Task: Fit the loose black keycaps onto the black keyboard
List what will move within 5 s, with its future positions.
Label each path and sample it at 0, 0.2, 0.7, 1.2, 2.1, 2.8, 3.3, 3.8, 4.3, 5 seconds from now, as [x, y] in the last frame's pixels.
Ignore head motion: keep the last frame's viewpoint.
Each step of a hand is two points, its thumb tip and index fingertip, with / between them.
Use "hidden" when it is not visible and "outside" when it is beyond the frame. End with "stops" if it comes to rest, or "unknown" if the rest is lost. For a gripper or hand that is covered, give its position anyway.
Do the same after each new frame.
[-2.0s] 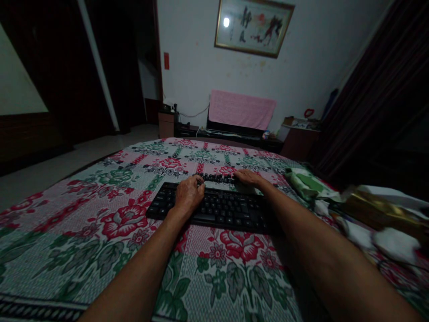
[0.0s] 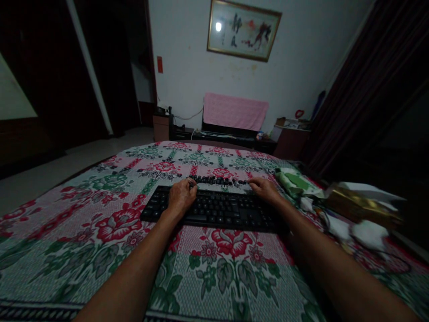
left hand: [195, 186]/[195, 185] [194, 186]/[195, 185] [195, 186]/[195, 185] [195, 186]/[195, 185] [178, 175]/[177, 175] [191, 180]/[191, 180] [196, 183]/[197, 182] [202, 185]/[203, 182] stops
right hand: [250, 184]/[245, 183] [240, 184]/[235, 182] [232, 184]/[229, 182] [232, 181]/[229, 182] stops

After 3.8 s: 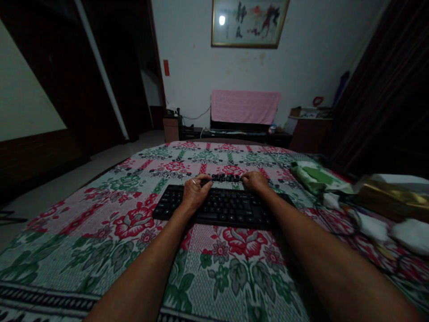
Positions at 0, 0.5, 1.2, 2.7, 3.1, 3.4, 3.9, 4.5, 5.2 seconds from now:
left hand: [211, 183]/[212, 180] [212, 184]/[213, 182] [213, 185]/[214, 182] [213, 185]/[213, 183] [213, 185]/[214, 183] [213, 185]/[214, 183] [213, 184]/[214, 183] [218, 187]/[216, 184] [221, 194]/[220, 187]
right hand: [245, 178]/[242, 178] [245, 178]/[241, 178] [245, 178]/[242, 178] [242, 173]/[243, 177] [243, 174]/[244, 177] [244, 171]/[243, 174] [273, 185]/[270, 187] [279, 189]/[274, 191] [254, 193]/[249, 193]

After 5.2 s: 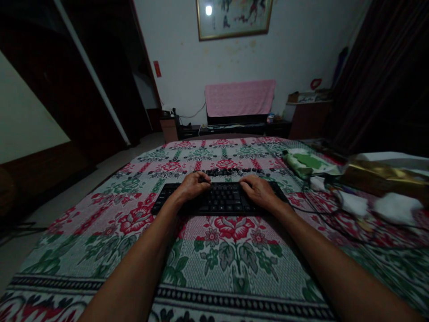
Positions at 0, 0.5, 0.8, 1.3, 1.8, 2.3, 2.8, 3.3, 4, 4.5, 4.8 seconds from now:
right hand: [243, 183]/[239, 184] [234, 187]/[231, 188] stops

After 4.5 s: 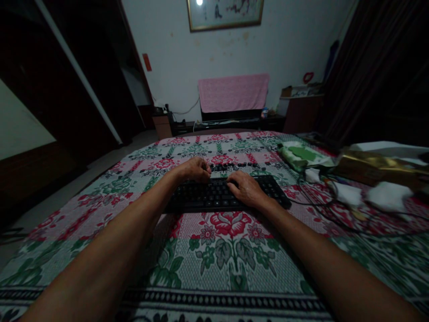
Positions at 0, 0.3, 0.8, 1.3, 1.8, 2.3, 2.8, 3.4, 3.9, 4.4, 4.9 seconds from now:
left hand: [210, 179]/[210, 174] [211, 179]/[211, 176] [211, 184]/[212, 183] [207, 182]/[206, 180] [206, 183]/[205, 181] [205, 181]/[204, 177] [205, 181]/[205, 177] [206, 185]/[205, 180] [207, 185]/[208, 182] [209, 186]/[210, 184] [211, 182]/[211, 179]
right hand: [229, 183]/[227, 183] [229, 184]/[227, 182] [229, 184]/[228, 183] [229, 184]/[228, 183] [229, 184]/[227, 183] [229, 183]/[227, 182] [222, 179]/[218, 178] stops

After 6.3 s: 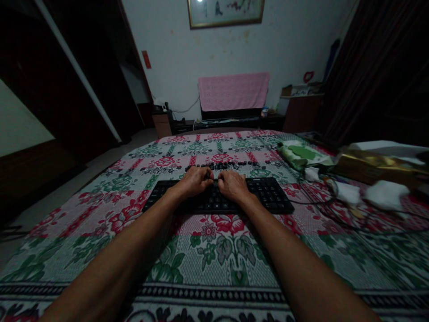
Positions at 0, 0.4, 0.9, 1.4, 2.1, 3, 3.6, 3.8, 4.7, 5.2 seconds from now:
small black keycap: hidden [216, 182] [211, 175] [209, 174] [211, 176] [210, 167] [236, 164] [236, 163] [232, 166] [230, 166]
left hand: [211, 182]/[212, 181] [210, 186]/[212, 183] [207, 175]/[203, 174] [206, 171]/[201, 168] [208, 175]/[205, 172] [206, 169]/[202, 167] [199, 162]/[195, 162] [199, 162]/[194, 163] [203, 166]/[199, 167] [204, 168]/[200, 168]
right hand: [221, 181]/[219, 180] [221, 181]/[219, 180] [217, 180]/[209, 174] [213, 179]/[210, 176] [216, 182]/[213, 179] [214, 176]/[214, 170] [237, 166]/[233, 162] [238, 166]/[236, 163] [235, 169]/[233, 169] [233, 168]/[230, 167]

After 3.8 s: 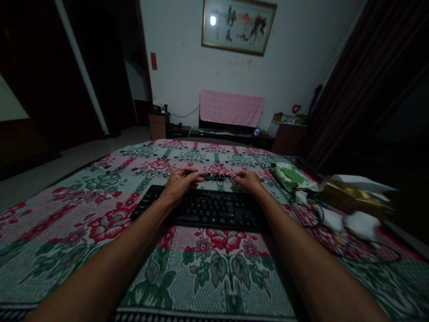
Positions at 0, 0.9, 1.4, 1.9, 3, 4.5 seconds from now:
left hand: [202, 172]/[196, 171] [206, 177]/[200, 177] [206, 178]/[201, 177] [206, 181]/[203, 179] [216, 195]/[216, 191] [215, 194]/[213, 190]
right hand: [236, 180]/[233, 177] [231, 182]/[229, 182] [229, 181]/[226, 179] [234, 184]/[230, 181] [232, 191]/[230, 197] [232, 191]/[230, 196]

